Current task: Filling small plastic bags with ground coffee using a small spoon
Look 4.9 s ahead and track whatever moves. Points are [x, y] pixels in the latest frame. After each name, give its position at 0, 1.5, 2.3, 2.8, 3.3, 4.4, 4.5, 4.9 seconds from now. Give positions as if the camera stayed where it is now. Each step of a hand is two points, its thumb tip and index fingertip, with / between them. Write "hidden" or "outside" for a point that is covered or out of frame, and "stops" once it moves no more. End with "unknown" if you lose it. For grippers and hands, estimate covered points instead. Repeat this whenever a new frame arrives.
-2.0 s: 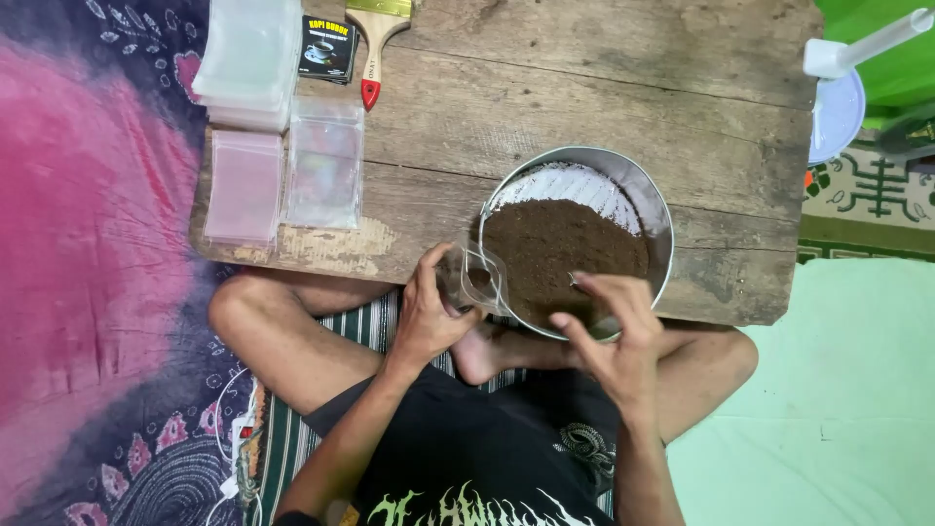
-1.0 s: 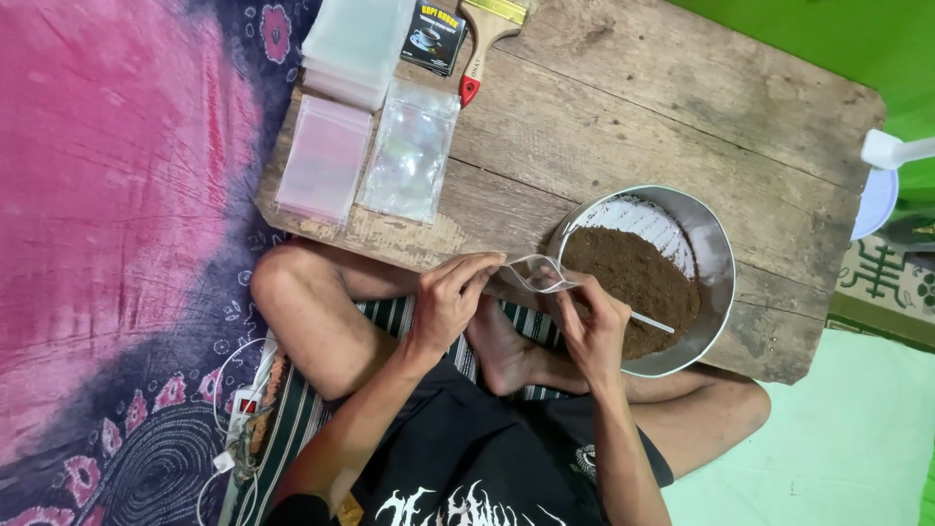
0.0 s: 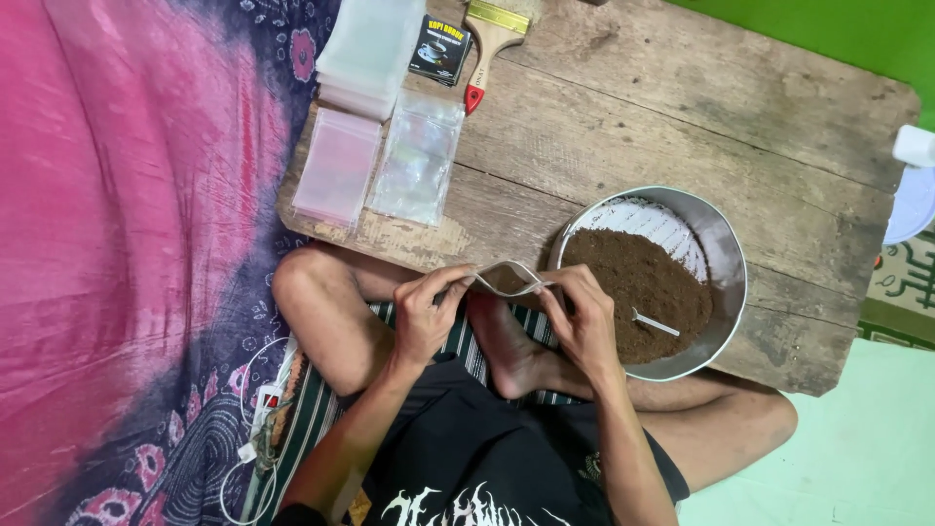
clear zip-top plastic bag: [507, 279] [522, 296] [514, 298] [522, 293] [518, 303] [517, 314] [518, 314] [522, 331]
left hand: [470, 274]/[476, 274] [480, 282]/[489, 278] [476, 286]/[492, 277] [478, 283]/[492, 278] [472, 289]/[487, 286] [470, 298]/[488, 294] [472, 298]/[488, 294] [476, 309]/[491, 308]
right hand: [539, 288]/[538, 286] [542, 304]/[541, 290] [538, 307]/[531, 293] [545, 303]/[539, 292] [545, 312]/[536, 299] [545, 316]/[539, 300] [546, 314]/[538, 299] [547, 332]/[541, 307]

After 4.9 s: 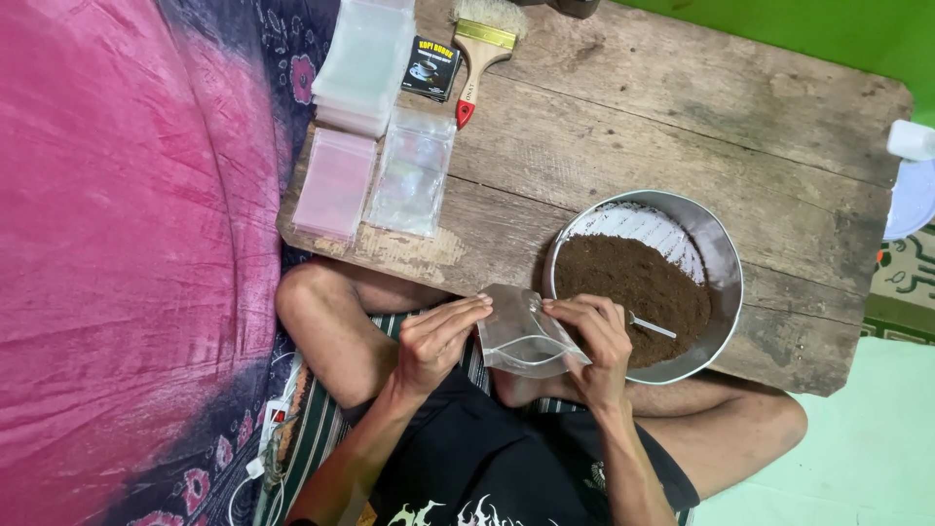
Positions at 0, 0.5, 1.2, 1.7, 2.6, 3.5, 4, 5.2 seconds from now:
clear zip-top plastic bag: [523, 333] [537, 335] [569, 312] [577, 319] [534, 363] [577, 312] [565, 342] [552, 315]
left hand: [478, 312]/[492, 311] [510, 332]/[503, 293] [522, 342]/[518, 296] [528, 341]/[529, 309] [520, 337]/[528, 311] [543, 327]/[532, 299] [579, 393]/[562, 308] [540, 313]/[547, 274]
right hand: [548, 334]/[543, 311] [560, 325]/[556, 323] [543, 343]/[547, 322] [551, 343]/[554, 318] [544, 359]/[545, 321] [571, 357]/[569, 342] [593, 364]/[572, 361] [664, 326]/[664, 321]

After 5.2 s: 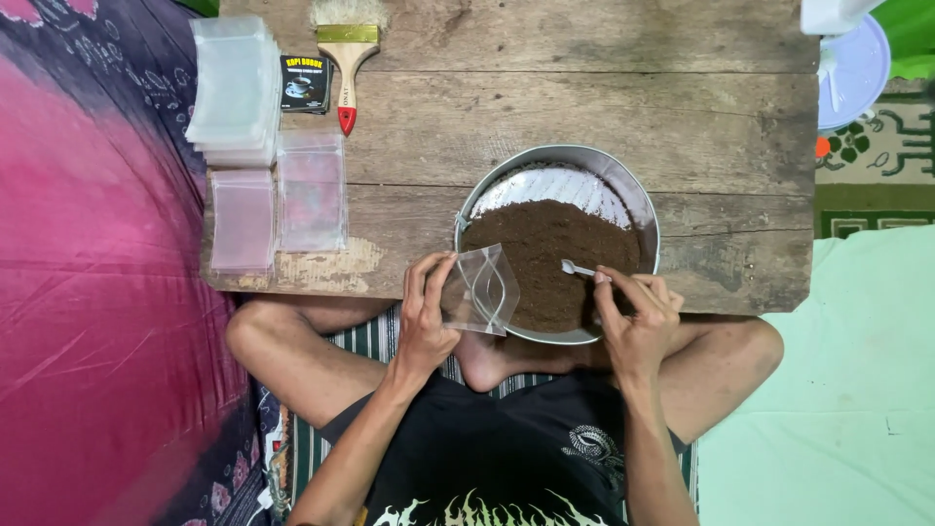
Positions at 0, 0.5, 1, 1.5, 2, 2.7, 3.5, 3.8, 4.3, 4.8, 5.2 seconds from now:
clear zip-top plastic bag: [476, 292] [502, 288] [502, 285] [476, 275] [523, 293] [479, 273] [504, 281] [479, 275] [514, 283] [491, 275] [486, 276]
small white plastic spoon: [584, 270] [628, 282] [612, 278] [587, 272] [589, 296] [590, 276] [622, 279] [589, 277] [627, 282] [594, 271] [595, 272]
left hand: [467, 292]/[457, 252] [478, 295]/[481, 252] [478, 294]/[479, 249] [460, 289]/[449, 246] [498, 302]/[503, 260] [469, 288]/[452, 243] [489, 296]/[481, 249] [470, 294]/[453, 246] [495, 297]/[490, 249] [482, 296]/[466, 246] [477, 298]/[459, 248]
right hand: [599, 276]/[598, 271] [663, 288]/[661, 280] [645, 288]/[646, 282] [611, 280]/[607, 274] [612, 308]/[614, 297] [611, 283]/[607, 279] [658, 289]/[656, 281] [606, 283]/[602, 280] [661, 292]/[658, 284] [618, 281]/[615, 275] [620, 281]/[618, 273]

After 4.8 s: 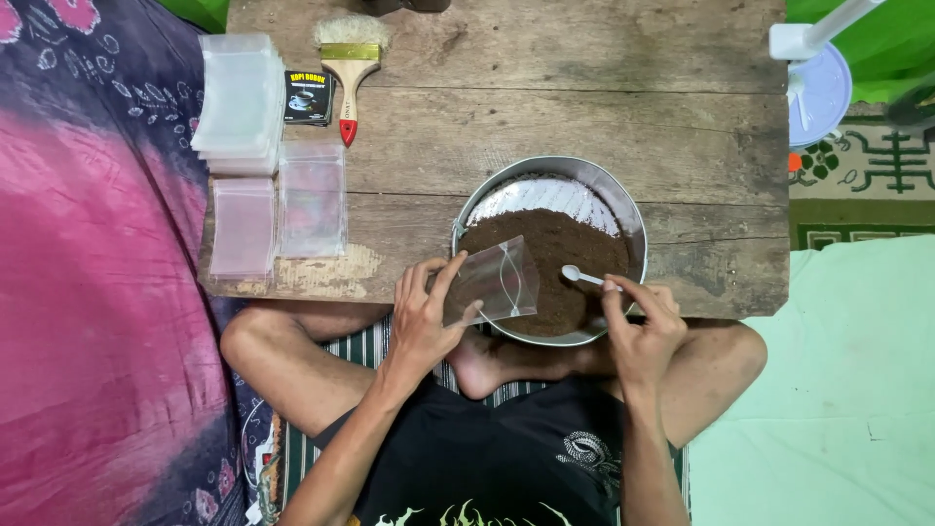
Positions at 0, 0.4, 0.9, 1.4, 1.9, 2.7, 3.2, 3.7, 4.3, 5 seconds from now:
clear zip-top plastic bag: [489, 282] [485, 283] [520, 296] [462, 277] [498, 288] [475, 279] [506, 293] [457, 279] [499, 291] [460, 280]
small white plastic spoon: [587, 278] [588, 278] [568, 300] [565, 287] [617, 284] [571, 285] [604, 287] [566, 287] [619, 287] [556, 290]
left hand: [480, 302]/[465, 255] [476, 305]/[459, 256] [499, 313]/[498, 264] [462, 295]/[433, 249] [489, 308]/[474, 255] [475, 309]/[447, 256] [492, 314]/[480, 261] [462, 309]/[434, 257] [492, 314]/[475, 256] [470, 310]/[438, 257]
right hand: [610, 287]/[608, 281] [613, 288]/[610, 280] [596, 311]/[598, 302] [585, 292]/[581, 288] [652, 292]/[647, 283] [594, 290]/[588, 287] [637, 294]/[631, 285] [585, 291]/[581, 287] [649, 295]/[645, 286] [575, 293]/[571, 290]

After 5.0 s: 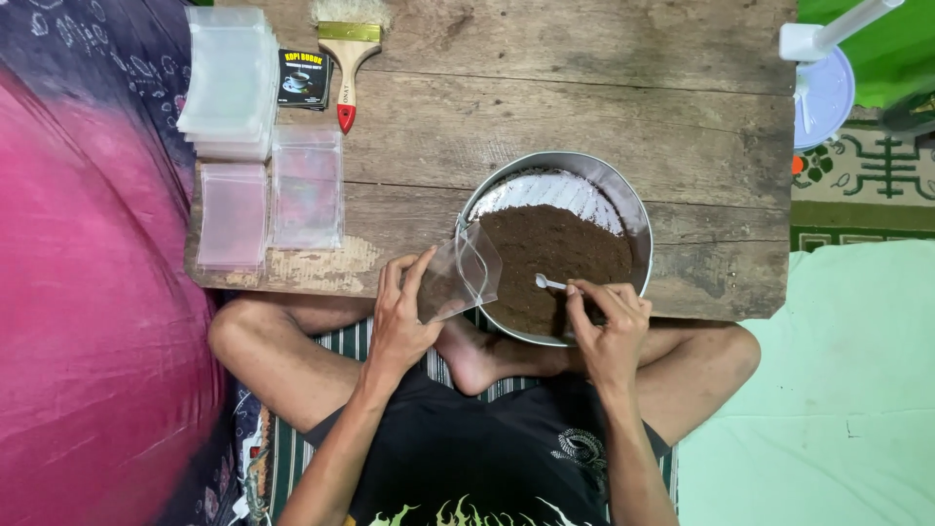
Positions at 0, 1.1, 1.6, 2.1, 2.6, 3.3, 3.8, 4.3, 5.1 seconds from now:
clear zip-top plastic bag: [457, 273] [465, 272] [468, 275] [519, 293] [456, 271] [515, 297] [459, 273] [489, 282] [462, 275]
small white plastic spoon: [555, 285] [582, 280] [591, 279] [567, 296] [565, 292] [601, 300] [572, 287] [613, 284] [563, 288]
left hand: [467, 304]/[435, 249] [463, 305]/[444, 249] [471, 306]/[443, 250] [511, 319]/[501, 259] [462, 300]/[434, 245] [505, 323]/[496, 261] [456, 308]/[438, 247] [489, 312]/[464, 251] [471, 308]/[438, 250]
right hand: [574, 289]/[570, 286] [609, 289]/[606, 284] [615, 286]/[612, 279] [595, 307]/[594, 299] [584, 296]/[582, 293] [633, 310]/[633, 305] [597, 295]/[593, 291] [643, 295]/[637, 287] [575, 292]/[572, 290]

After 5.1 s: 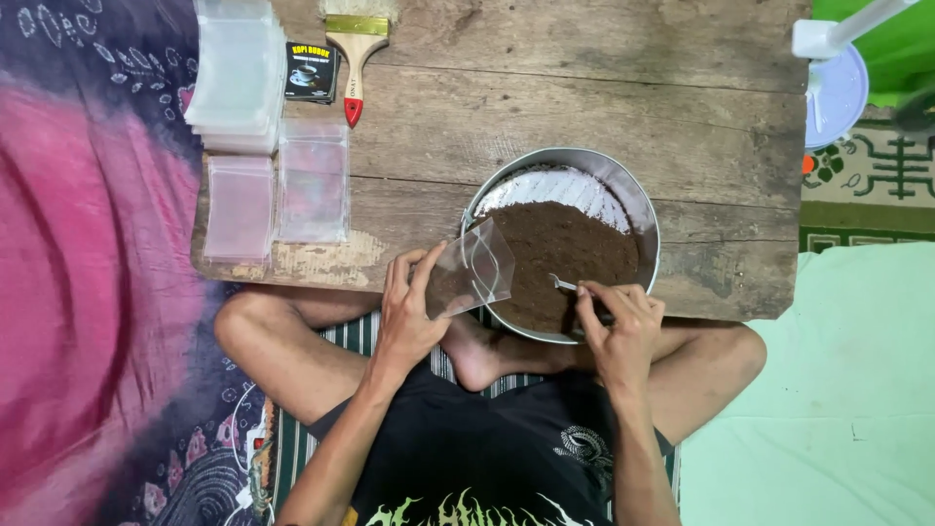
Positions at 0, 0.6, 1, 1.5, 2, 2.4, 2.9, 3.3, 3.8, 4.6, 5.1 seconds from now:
clear zip-top plastic bag: [467, 270] [519, 286] [504, 277] [478, 272] [525, 287] [473, 266] [499, 276] [520, 288] [482, 273] [504, 269] [473, 267]
small white plastic spoon: [568, 285] [628, 286] [614, 279] [598, 282] [571, 293] [576, 277] [616, 278] [582, 291] [577, 277] [610, 278] [598, 280]
left hand: [476, 303]/[444, 245] [510, 308]/[499, 250] [499, 304]/[485, 246] [480, 301]/[452, 245] [514, 311]/[506, 253] [478, 297]/[447, 241] [496, 307]/[472, 245] [511, 315]/[499, 255] [482, 303]/[455, 246] [503, 298]/[478, 238] [479, 298]/[446, 244]
right hand: [581, 289]/[578, 287] [660, 298]/[658, 290] [626, 300]/[623, 295] [624, 290]/[622, 285] [595, 303]/[592, 295] [602, 284]/[597, 280] [642, 291]/[639, 283] [611, 304]/[609, 296] [594, 283]/[591, 283] [639, 292]/[636, 287] [623, 292]/[619, 289]

